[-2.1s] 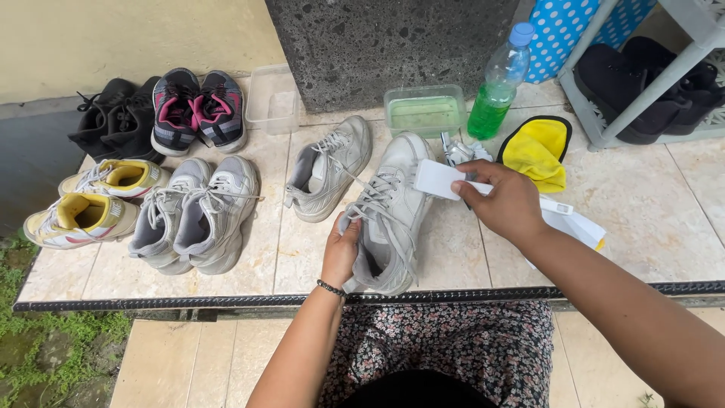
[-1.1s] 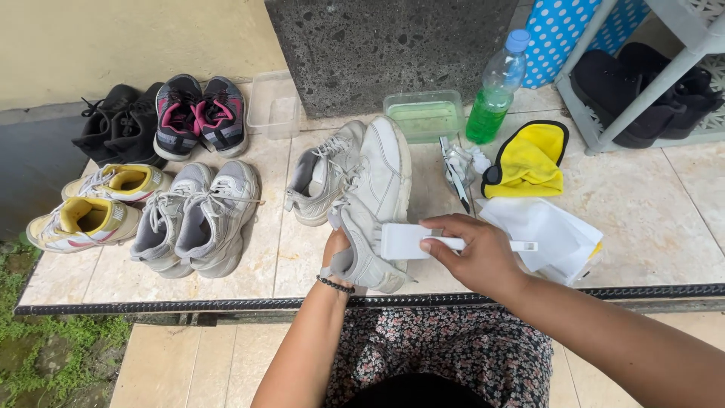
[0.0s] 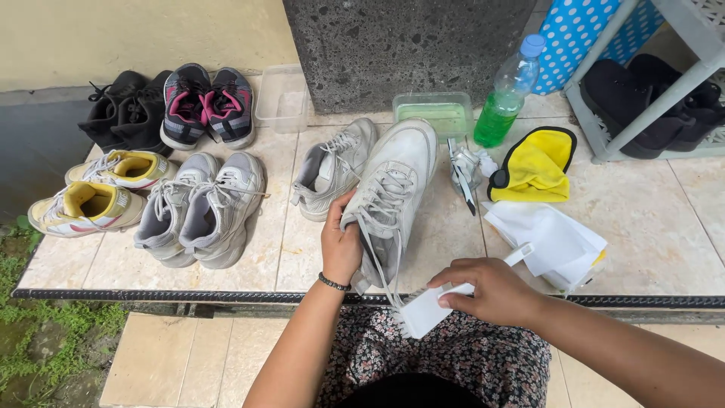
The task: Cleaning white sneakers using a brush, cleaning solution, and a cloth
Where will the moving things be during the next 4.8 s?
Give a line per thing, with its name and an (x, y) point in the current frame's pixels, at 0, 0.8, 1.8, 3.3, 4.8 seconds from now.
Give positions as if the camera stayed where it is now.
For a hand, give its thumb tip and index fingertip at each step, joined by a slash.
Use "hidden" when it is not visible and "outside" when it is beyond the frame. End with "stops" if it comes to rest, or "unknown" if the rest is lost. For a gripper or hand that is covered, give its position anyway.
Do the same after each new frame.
white sneaker: (391, 198) (428, 208) (418, 208) (414, 232) (418, 230)
white scrub brush: (453, 295) (465, 228) (465, 210) (474, 196) (478, 195)
left hand: (353, 216)/(357, 191) (390, 227)/(389, 225) (392, 235)/(386, 235) stops
right hand: (443, 291)/(432, 278) (446, 230)/(440, 212) (444, 221)/(440, 208) (451, 202)/(448, 190) (457, 199)/(455, 188)

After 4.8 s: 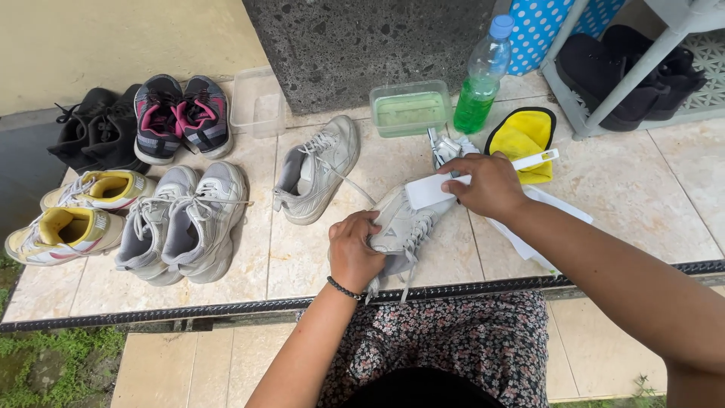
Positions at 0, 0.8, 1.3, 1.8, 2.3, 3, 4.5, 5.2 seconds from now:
white sneaker: (406, 223) (407, 223) (399, 236) (398, 236) (405, 231) (399, 227) (382, 211) (373, 216)
white scrub brush: (462, 182) (491, 163) (436, 225) (438, 215) (475, 178) (467, 188) (497, 160) (442, 181)
left hand: (384, 233)/(375, 234) (389, 243)/(377, 234) (385, 259)/(349, 219) (383, 258)/(350, 227) (384, 259)/(354, 234) (378, 257)/(351, 230) (365, 234)/(331, 220) (344, 249)/(323, 242)
right hand: (442, 188)/(438, 177) (477, 160)/(474, 146) (430, 225)/(421, 205) (427, 220)/(416, 204) (461, 181)/(452, 167) (459, 196)/(449, 179) (493, 171)/(494, 156) (442, 188)/(436, 168)

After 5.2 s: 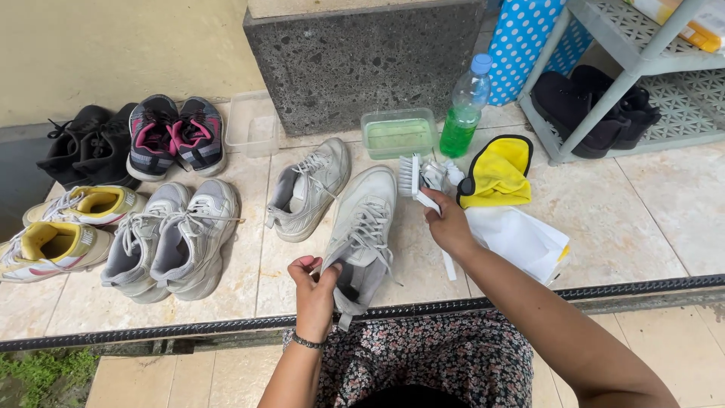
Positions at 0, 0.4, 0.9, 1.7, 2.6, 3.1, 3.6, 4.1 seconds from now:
white sneaker: (362, 236) (366, 230) (375, 213) (382, 220) (397, 222) (375, 250) (393, 234) (399, 229)
white scrub brush: (428, 204) hidden hidden hidden hidden hidden (376, 195) (376, 195)
yellow and grey cloth: (498, 173) (498, 173) (498, 173) (497, 164) (571, 203) (404, 239) (420, 235) (438, 229)
left hand: (335, 268)/(313, 261) (344, 265)/(322, 253) (371, 255)/(339, 239) (373, 239)/(357, 216) (380, 247)/(367, 220) (387, 252)/(369, 216) (409, 260)/(382, 215) (384, 255)/(372, 221)
right hand: (429, 210)/(423, 191) (392, 222)/(390, 212) (391, 236)/(409, 197) (466, 178)/(487, 171) (667, 166)/(638, 174) (394, 223)/(396, 183) (425, 200)/(425, 193) (451, 176)/(454, 169)

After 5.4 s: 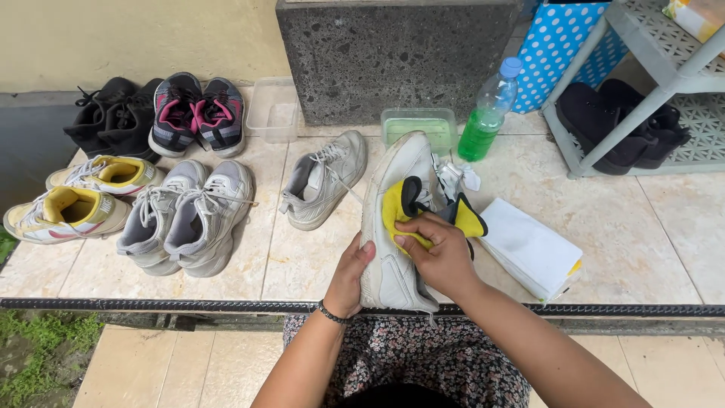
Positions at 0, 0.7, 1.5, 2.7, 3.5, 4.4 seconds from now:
white sneaker: (391, 232) (403, 232) (411, 234) (407, 241) (384, 211) (365, 213)
yellow and grey cloth: (419, 213) (445, 244) (449, 223) (440, 252) (469, 237) (430, 250)
left hand: (376, 238)/(384, 215) (390, 246)/(399, 225) (392, 257)/(399, 232) (384, 228)/(402, 225) (363, 223)/(357, 202) (370, 223)/(328, 185)
right hand: (400, 227)/(400, 219) (416, 211)/(418, 205) (441, 172)/(442, 162) (419, 231)/(413, 210) (478, 223)/(481, 203) (428, 237)/(430, 220)

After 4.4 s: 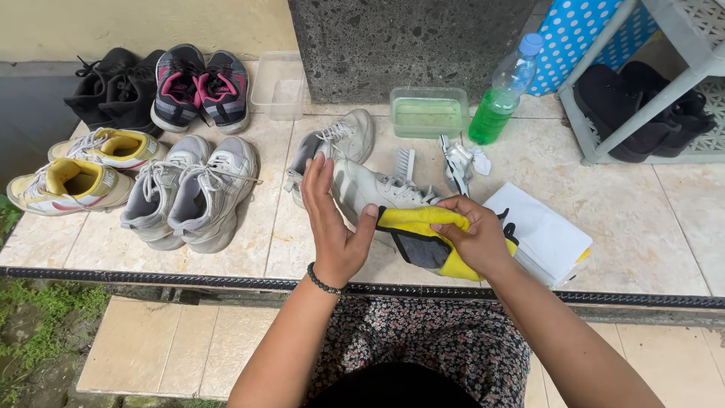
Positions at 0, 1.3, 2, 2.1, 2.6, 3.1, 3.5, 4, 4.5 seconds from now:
white sneaker: (372, 198) (392, 228) (389, 234) (389, 228) (393, 233) (395, 198) (395, 195) (386, 193) (388, 199)
yellow and grey cloth: (436, 238) (535, 172) (419, 239) (434, 241) (489, 192) (398, 258) (403, 254) (399, 258) (407, 261)
left hand: (377, 209)/(334, 169) (381, 204)/(365, 225) (385, 207)/(381, 221) (376, 206)/(375, 219) (375, 207)/(374, 222) (384, 209)/(378, 204) (390, 215)/(382, 212) (391, 215)/(383, 220) (402, 210)/(393, 226)
right hand: (434, 225)/(437, 208) (586, 165)/(552, 135) (424, 211)/(436, 201) (457, 202)/(455, 200) (498, 168)/(511, 173) (393, 238)/(395, 218) (393, 240)/(395, 216) (397, 250)/(397, 222) (398, 250)/(400, 219)

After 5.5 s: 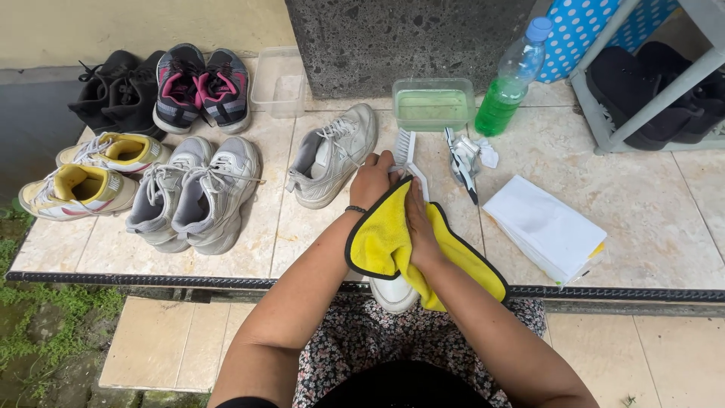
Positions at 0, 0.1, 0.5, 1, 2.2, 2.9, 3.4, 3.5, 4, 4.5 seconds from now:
white sneaker: (393, 289) (394, 296) (397, 301) (395, 302) (396, 215) (396, 216) (383, 215) (380, 220) (399, 200) (389, 206)
yellow and grey cloth: (410, 244) (409, 253) (421, 255) (424, 258) (430, 273) (427, 281) (416, 261) (413, 263) (418, 260) (424, 260)
left hand: (401, 174)/(393, 170) (398, 171)/(390, 168) (398, 174)/(390, 171) (401, 177)/(393, 173) (397, 171)/(390, 169) (397, 172)/(390, 170) (377, 173)/(371, 169) (376, 175)/(371, 172) (391, 181)/(387, 176) (389, 164)/(380, 161)
right hand: (399, 213)/(406, 185) (396, 229)/(399, 202) (390, 221)/(397, 194) (388, 223)/(394, 195) (403, 265)/(396, 252) (415, 263)/(409, 243) (393, 267)/(401, 234) (393, 273)/(401, 240) (402, 256)/(404, 220) (396, 266)/(394, 231)

